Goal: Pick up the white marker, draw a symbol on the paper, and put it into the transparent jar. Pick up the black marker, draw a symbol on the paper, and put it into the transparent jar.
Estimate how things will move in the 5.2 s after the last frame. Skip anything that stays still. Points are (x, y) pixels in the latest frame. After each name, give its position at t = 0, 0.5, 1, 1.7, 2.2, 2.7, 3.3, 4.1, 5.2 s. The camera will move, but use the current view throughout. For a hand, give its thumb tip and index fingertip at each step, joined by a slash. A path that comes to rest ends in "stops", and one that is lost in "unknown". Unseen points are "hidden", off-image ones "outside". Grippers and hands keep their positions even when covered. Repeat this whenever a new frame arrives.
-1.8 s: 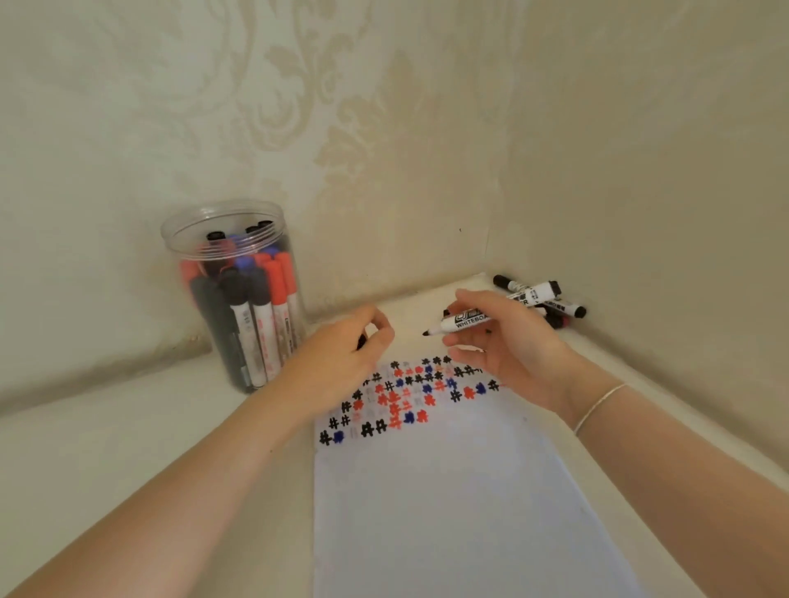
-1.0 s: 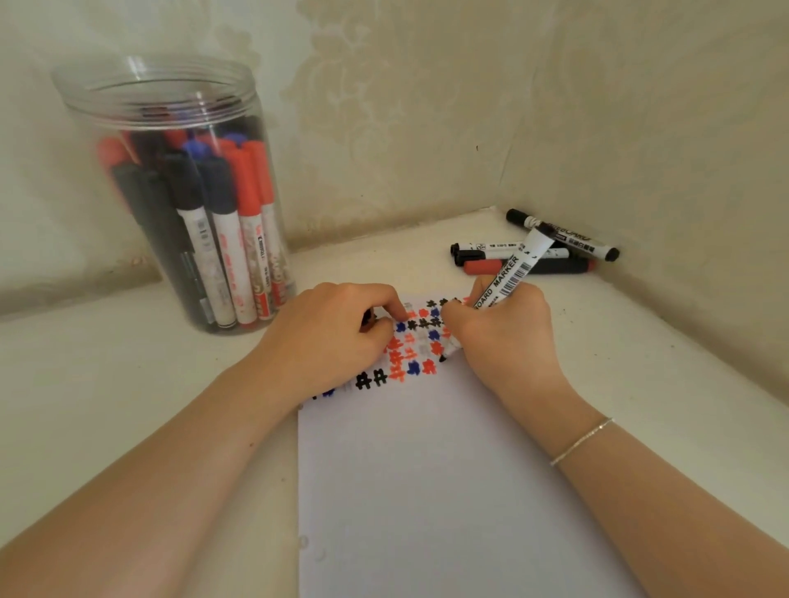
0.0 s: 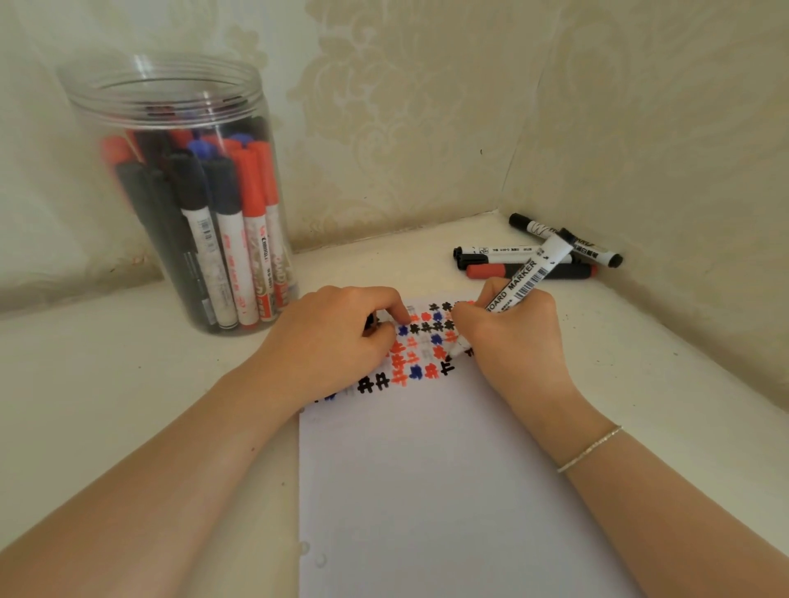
white marker with black cap: (512, 292) (550, 278) (510, 295) (464, 291) (447, 300) outside outside (163, 57) (176, 94)
black marker with red cap: (542, 271) (542, 271) (542, 271) (542, 271) (542, 271) hidden hidden (541, 280) (395, 229)
left hand: (389, 315)/(413, 319) (392, 291)/(424, 253) (438, 323)/(425, 291) (417, 282)/(429, 302) (415, 284)/(410, 319) outside outside (162, 7)/outside (207, 95)/(136, 9)
right hand: (464, 318)/(467, 320) (499, 243)/(495, 253) (481, 267)/(472, 275) (476, 259)/(486, 275) (474, 264)/(484, 298) (406, 17)/(389, 70) (114, 78)/(181, 75) (482, 262)/(473, 244) (384, 147)/(382, 138)

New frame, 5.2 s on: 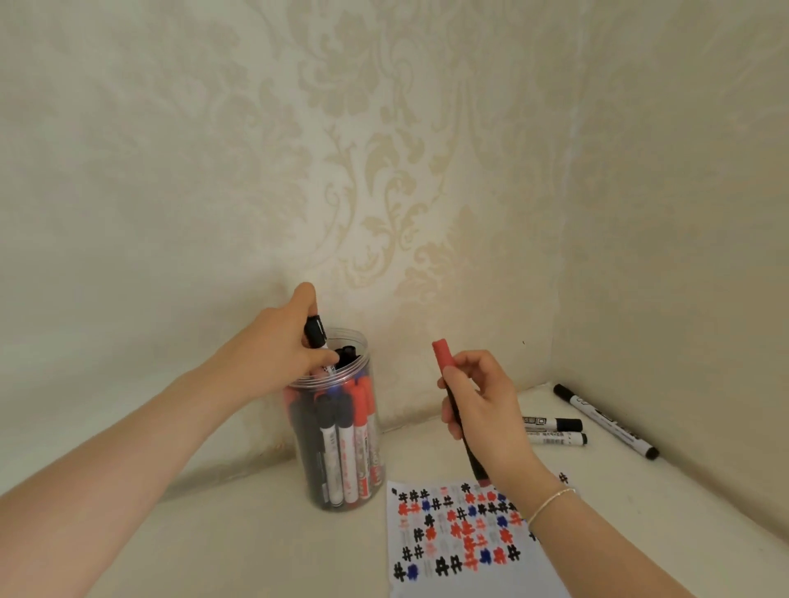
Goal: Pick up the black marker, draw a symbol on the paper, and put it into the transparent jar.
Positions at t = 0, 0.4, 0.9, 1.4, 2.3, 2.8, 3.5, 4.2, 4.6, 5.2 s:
black marker with red cap: (461, 413) (443, 407) (439, 402) (463, 374) (580, 435) (578, 477) (572, 478) (577, 477) (571, 478) (598, 480)
left hand: (341, 354)/(313, 323) (343, 349)/(330, 362) (338, 345)/(339, 345) (441, 395)/(434, 386) (490, 452)/(490, 458) (483, 501)/(511, 512) (485, 504)/(511, 513) (488, 504)/(512, 513) (488, 504)/(512, 511) (514, 500)/(502, 466)
right hand: (446, 372)/(444, 366) (428, 384)/(428, 361) (425, 393)/(416, 363) (459, 383)/(473, 369) (526, 424)/(530, 437) (528, 488)/(544, 498) (523, 496)/(544, 505) (528, 496)/(549, 507) (525, 497)/(544, 504) (569, 449)/(573, 472)

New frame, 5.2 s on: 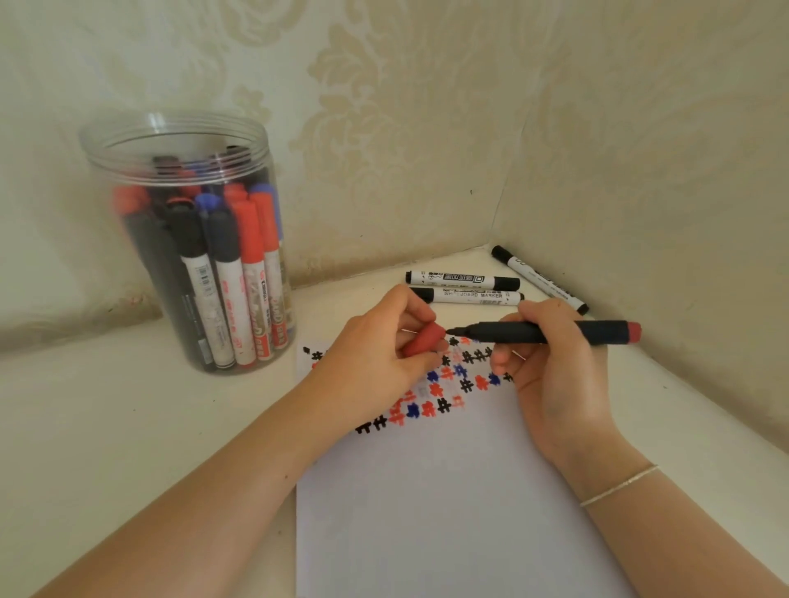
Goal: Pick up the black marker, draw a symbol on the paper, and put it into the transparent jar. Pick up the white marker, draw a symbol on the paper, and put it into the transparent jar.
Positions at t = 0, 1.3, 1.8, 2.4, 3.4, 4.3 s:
black marker with red cap: (542, 332) (497, 330) (448, 335) (447, 252) (203, 46) (196, 94)
white marker with black cap: (467, 296) (467, 296) (467, 296) (467, 296) (466, 295) (302, 186)
left hand: (448, 355)/(439, 320) (454, 341)/(464, 323) (427, 304)/(422, 340) (423, 217)/(404, 195) outside (224, 55)/outside
right hand: (517, 300)/(521, 323) (484, 305)/(486, 316) (485, 284)/(493, 336) (492, 226)/(508, 257) (429, 284)/(413, 280) (246, 132)/(247, 139)

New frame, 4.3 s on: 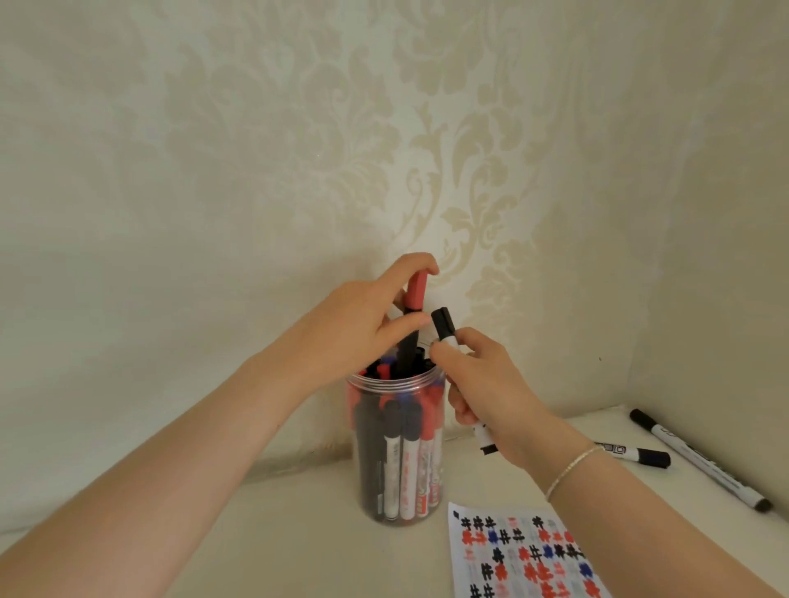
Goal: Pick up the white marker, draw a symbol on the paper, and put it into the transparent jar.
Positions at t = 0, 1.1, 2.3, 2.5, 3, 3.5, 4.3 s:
white marker with black cap: (464, 380) (474, 392) (620, 400) (638, 425) (718, 457) (702, 532) (693, 534)
left hand: (428, 313)/(436, 273) (415, 319)/(444, 323) (603, 424)/(593, 414) (620, 442)/(609, 437) (602, 464)/(569, 474) (610, 543)/(585, 533) (621, 560)/(590, 534)
right hand: (431, 348)/(428, 347) (454, 346)/(439, 361) (568, 384)/(566, 410) (584, 404)/(581, 441) (649, 428)/(650, 450) (650, 537)/(680, 562) (642, 548)/(650, 556)

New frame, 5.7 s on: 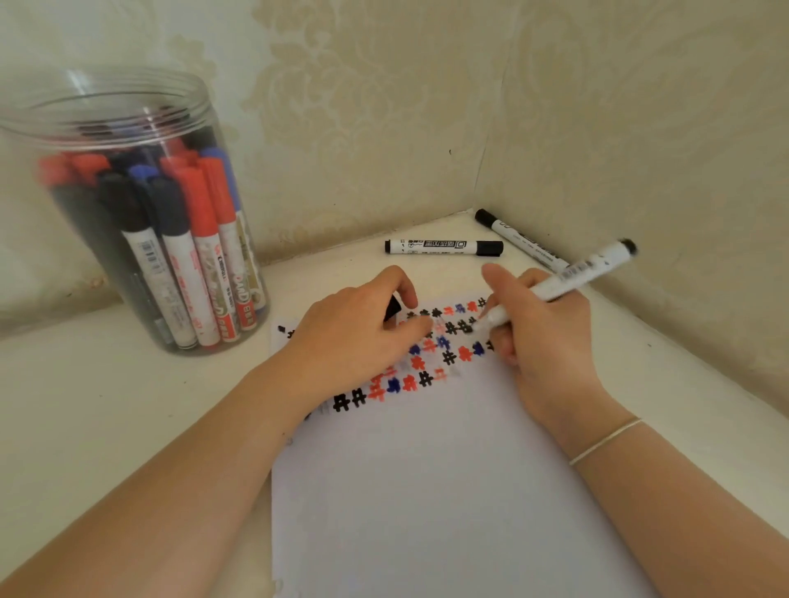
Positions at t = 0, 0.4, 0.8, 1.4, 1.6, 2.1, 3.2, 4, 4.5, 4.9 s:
white marker with black cap: (552, 287) (550, 293) (528, 299) (470, 304) (452, 302) (446, 304) outside outside outside outside
left hand: (431, 312)/(419, 309) (442, 320)/(429, 293) (450, 329)/(434, 309) (436, 297)/(455, 299) (428, 269)/(435, 297) (418, 271)/(401, 315) outside outside outside outside
right hand: (483, 274)/(504, 304) (525, 261)/(524, 279) (495, 274)/(510, 299) (499, 265)/(516, 287) (479, 259)/(491, 306) (476, 263)/(502, 313) (127, 50)/(118, 77) (169, 128)/(154, 143) (172, 145)/(175, 164) (156, 145)/(168, 164)

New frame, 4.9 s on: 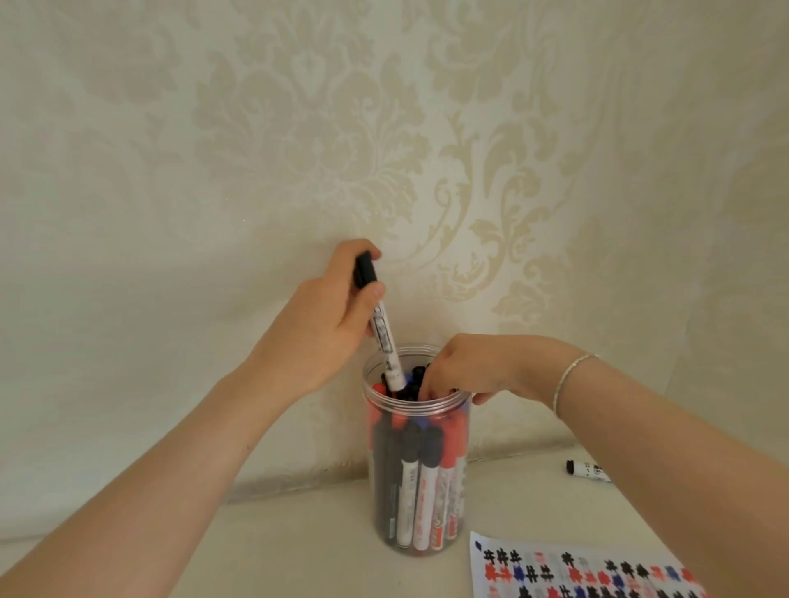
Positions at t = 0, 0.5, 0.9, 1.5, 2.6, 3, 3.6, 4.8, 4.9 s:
white marker with black cap: (381, 327) (419, 353) (423, 374) hidden hidden hidden hidden hidden hidden
white marker with black cap: (590, 471) (590, 471) (590, 471) (636, 481) (728, 461) outside outside stops
left hand: (377, 281)/(381, 257) (428, 317)/(434, 284) (437, 377)/(445, 360) (618, 403)/(640, 396) (683, 483)/(686, 517) (645, 505)/(611, 467) (562, 529)/(624, 553) (597, 532)/(602, 588) (597, 532)/(602, 588)
right hand: (426, 394)/(421, 398) (442, 379)/(427, 388) (443, 361)/(434, 376) (660, 484)/(632, 469) (622, 435)/(649, 452) (676, 429)/(677, 449) (688, 567)/outside (716, 596)/outside outside

